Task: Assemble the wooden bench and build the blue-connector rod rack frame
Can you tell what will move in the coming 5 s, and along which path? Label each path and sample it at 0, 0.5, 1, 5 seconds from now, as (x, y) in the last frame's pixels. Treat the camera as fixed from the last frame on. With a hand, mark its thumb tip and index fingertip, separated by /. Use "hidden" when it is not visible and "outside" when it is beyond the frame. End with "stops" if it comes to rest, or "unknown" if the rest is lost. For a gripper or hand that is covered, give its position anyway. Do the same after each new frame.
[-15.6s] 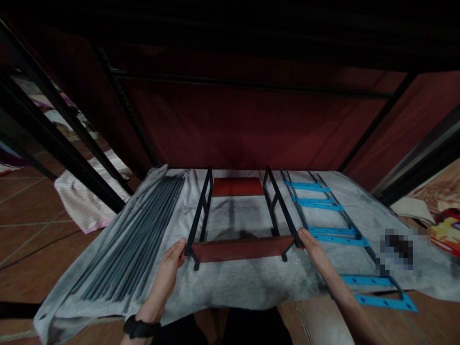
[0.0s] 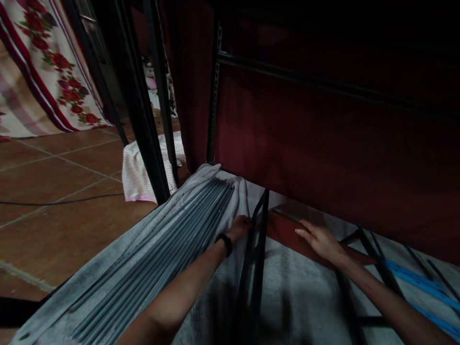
left hand: (250, 226)/(252, 228) (251, 227)/(253, 230) (249, 230)/(254, 230) (254, 236)/(252, 237)
right hand: (298, 231)/(294, 223) (300, 235)/(297, 227) (300, 235)/(298, 229) (301, 237)/(298, 233)

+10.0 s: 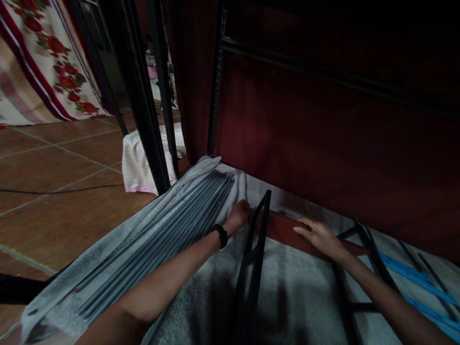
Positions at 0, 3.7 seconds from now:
red wooden bench with black metal frame: (302, 264) (305, 292)
left hand: (252, 211)/(254, 211) (279, 213)/(274, 214)
right hand: (295, 228)/(292, 222) (354, 248)/(351, 232)

